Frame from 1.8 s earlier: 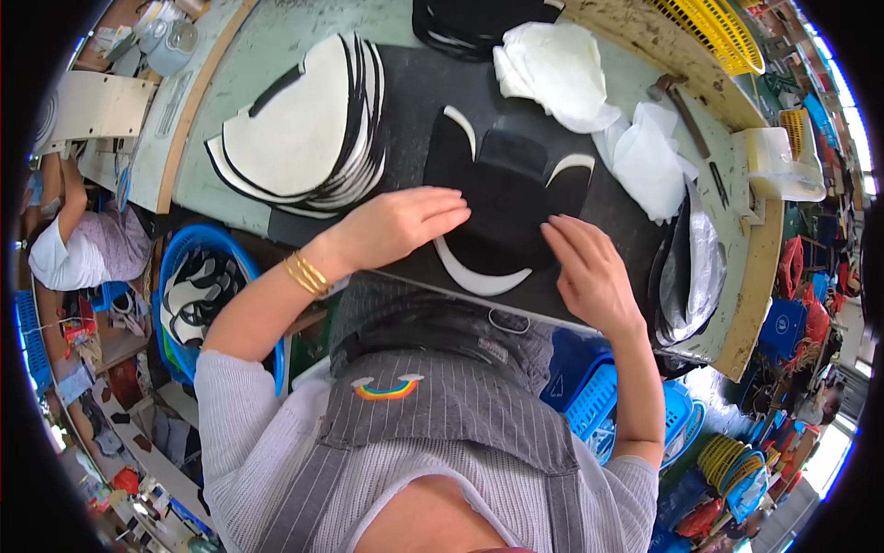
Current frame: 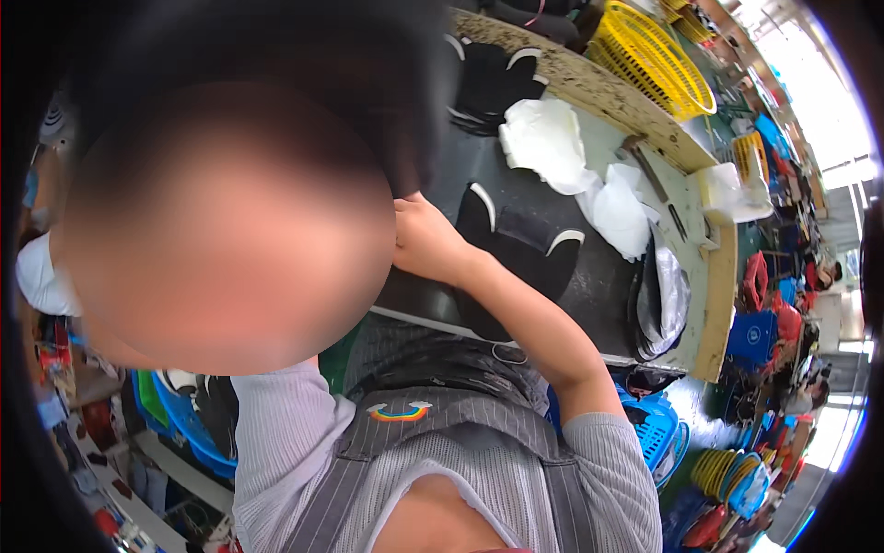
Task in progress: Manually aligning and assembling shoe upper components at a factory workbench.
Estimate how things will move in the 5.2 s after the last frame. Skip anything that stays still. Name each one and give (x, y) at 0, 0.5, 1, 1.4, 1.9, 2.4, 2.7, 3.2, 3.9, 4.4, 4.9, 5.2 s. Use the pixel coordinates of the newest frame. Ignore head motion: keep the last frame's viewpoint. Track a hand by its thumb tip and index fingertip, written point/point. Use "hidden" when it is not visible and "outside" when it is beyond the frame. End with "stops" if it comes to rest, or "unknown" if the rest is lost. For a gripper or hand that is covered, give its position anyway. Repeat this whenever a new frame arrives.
bunch of white sheets: (543, 141) (543, 141) (544, 140) (465, 88) (554, 168) (561, 174) (534, 146) stops
thin translucent white sheet: hidden hidden hidden hidden hidden (590, 284) (632, 243) (585, 235) (485, 279) (545, 306) (503, 319) (505, 325)
left hand: (347, 134)/(317, 79) (555, 259)/(551, 244) (555, 157)/(550, 160) (434, 89)/(432, 87) (533, 167)/(536, 153) (574, 148)/(571, 156) (579, 122)/(562, 95) (562, 217)/(563, 195) (476, 267)/(489, 252) (516, 303)/(513, 295) (471, 305)/(463, 306) (475, 328)/(480, 290)
right hand: (381, 236)/(381, 210) (583, 206)/(581, 190) (589, 142)/(573, 151) (552, 165)/(557, 162) (574, 150)/(581, 127) (580, 345)/(578, 333) (658, 224)/(659, 228) (613, 207)/(614, 211) (571, 133)/(587, 121) (569, 288)/(566, 274) (525, 317)/(527, 315) (521, 318)/(524, 318)

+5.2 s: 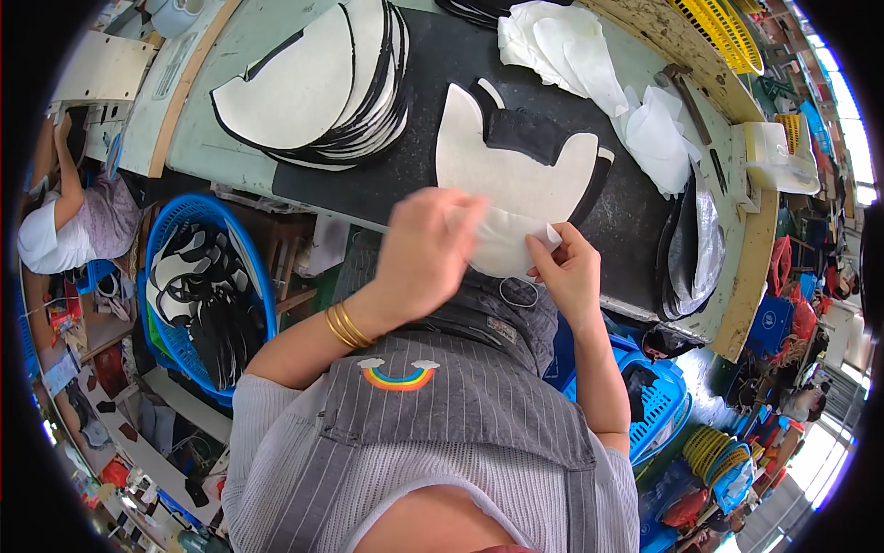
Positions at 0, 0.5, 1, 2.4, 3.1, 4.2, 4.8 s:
white toe reinforcement piece: hidden hidden (682, 130) (517, 218) (491, 219) stops
black fabric lining: hidden hidden hidden hidden (699, 225) (529, 163) (507, 154)
left hand: (473, 243)/(480, 195) (499, 302)/(533, 235) (587, 230)/(601, 195) (476, 202)/(473, 187) (576, 293)/(586, 258) (572, 223)/(584, 219) (580, 238)/(556, 246)
right hand: (531, 238)/(535, 238) (579, 221)/(587, 222) (653, 155)/(657, 150) (546, 236)/(549, 244) (704, 256)/(698, 258) (588, 236)/(594, 210) (591, 227)/(582, 229)

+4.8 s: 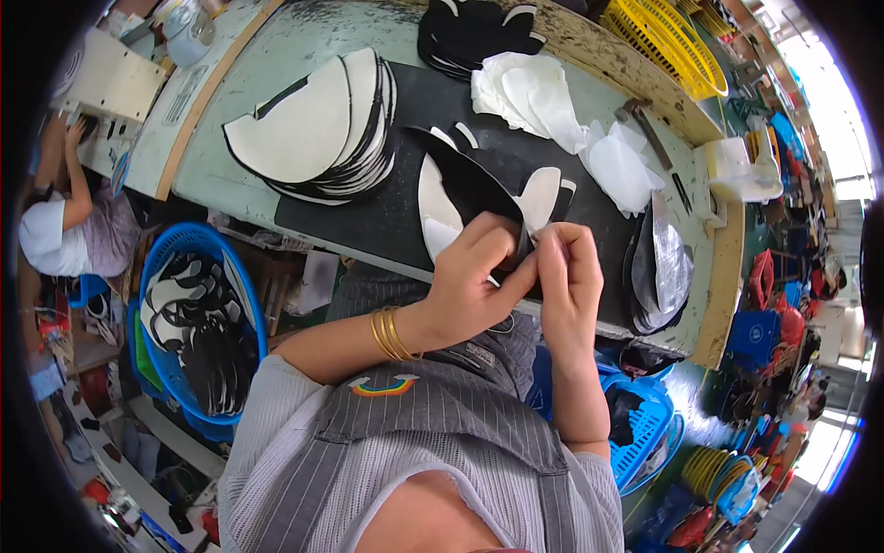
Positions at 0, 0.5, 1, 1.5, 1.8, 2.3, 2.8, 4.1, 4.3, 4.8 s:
black fabric lining: (472, 187) (509, 271) (519, 292) (493, 227) (483, 212) (478, 215) (495, 220) stops
left hand: (534, 250)/(515, 257) (495, 211)/(491, 229) (492, 372)/(465, 345) (449, 201)/(451, 188) (431, 197)/(431, 176) (430, 205)/(431, 175) (473, 260)/(473, 222) (462, 196)/(466, 158) (467, 218)/(469, 158) (473, 307)/(505, 266)
right hand: (545, 242)/(539, 245) (572, 363)/(572, 360) (590, 283)/(540, 257) (539, 244)/(532, 226) (515, 227)/(519, 225) (519, 232)/(522, 224) (534, 207)/(550, 205) (448, 279)/(430, 229) (487, 352)/(456, 311) (591, 219)/(587, 206)

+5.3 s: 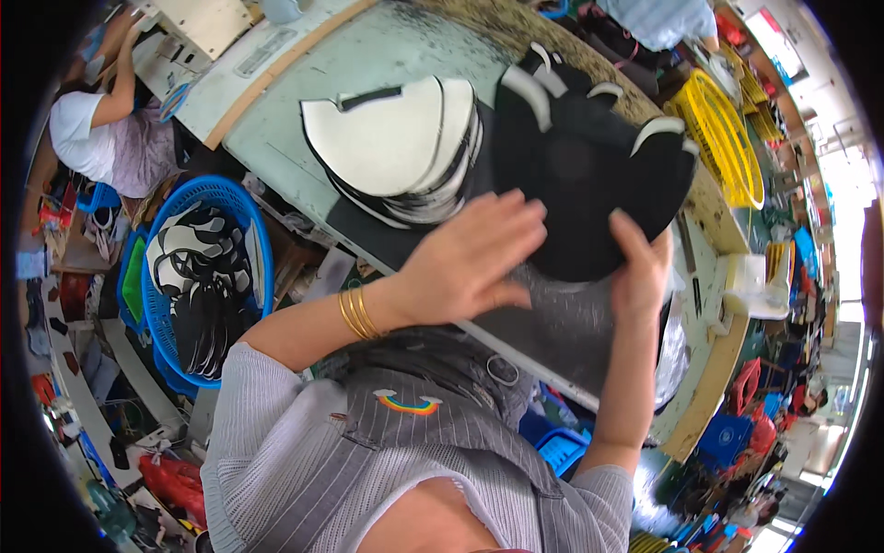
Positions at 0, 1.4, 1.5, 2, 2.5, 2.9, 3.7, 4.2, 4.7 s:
cream U-shaped shoe upper: (577, 187) (569, 107) stops
black fabric lining: (577, 187) (569, 107) stops
cream U-shaped shoe upper: (387, 141) (562, 163) (531, 252) (540, 278) stops
thin translucent white sheet: (613, 191) (613, 191) (613, 191) (674, 221) (585, 227) (598, 269) (616, 367) (575, 363) (587, 299)
left hand: (518, 285)/(543, 235) (520, 258)/(551, 241) (516, 323)/(530, 305) (610, 216)/(606, 192) (559, 266)/(587, 255) (564, 293)/(580, 274) (609, 169)/(600, 160) (570, 300)/(580, 327) (559, 314)/(569, 305)
right hand: (618, 215)/(630, 186) (600, 174)/(603, 174) (634, 208)/(643, 213) (672, 241)/(671, 234) (583, 278)/(585, 255) (576, 299)/(584, 279) (615, 396)/(615, 364) (603, 389)/(593, 352) (573, 335)/(586, 322)

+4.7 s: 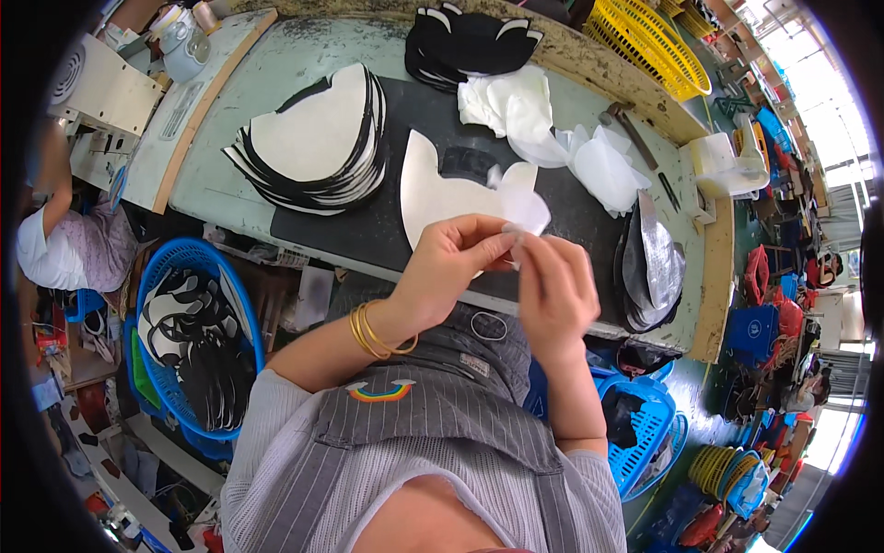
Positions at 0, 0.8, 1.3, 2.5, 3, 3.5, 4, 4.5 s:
thin translucent white sheet: (519, 207) (498, 237) (432, 299) (442, 244) (475, 249) (475, 249) hidden hidden
white toe reinforcement piece: hidden hidden hidden hidden hidden (601, 164) (476, 245) (462, 263)
left hand: (506, 238)/(516, 228) (529, 250)/(524, 249) (407, 261)/(385, 269) (414, 231)/(407, 223) (457, 309)/(475, 248) (565, 195)/(564, 177) (444, 220)/(444, 205) (429, 248)/(435, 219)
right hand: (528, 255)/(534, 235) (542, 251)/(538, 250) (571, 320)/(578, 318) (470, 257)/(478, 264) (538, 244)/(554, 248) (589, 192)/(614, 180) (516, 247)/(518, 226) (499, 260)/(512, 242)

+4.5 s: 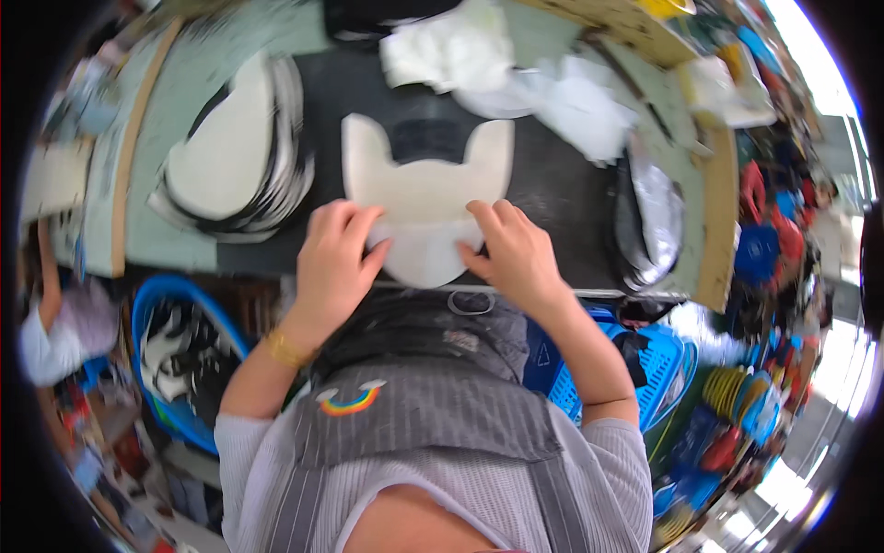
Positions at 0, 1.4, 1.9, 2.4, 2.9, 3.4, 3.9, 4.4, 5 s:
white toe reinforcement piece: (424, 252) (358, 273) stops
black fabric lining: hidden (419, 206) (382, 226) (451, 296) (479, 312) (418, 242) (422, 210) (434, 214) (421, 214)
left hand: (382, 245)/(380, 212) (472, 244)/(487, 231) (474, 261)/(447, 273) (409, 232)/(424, 241) (501, 441)/(475, 421) (374, 219)/(380, 204) (369, 185)/(359, 156) (407, 245)/(409, 183) (378, 269)/(407, 233)
right hand: (467, 239)/(479, 217) (495, 247)/(493, 223) (485, 239)/(484, 229) (580, 301)/(576, 298) (550, 279)/(496, 265) (504, 244)/(483, 219) (481, 212)/(481, 205) (477, 203)/(483, 188) (489, 254)/(458, 225)

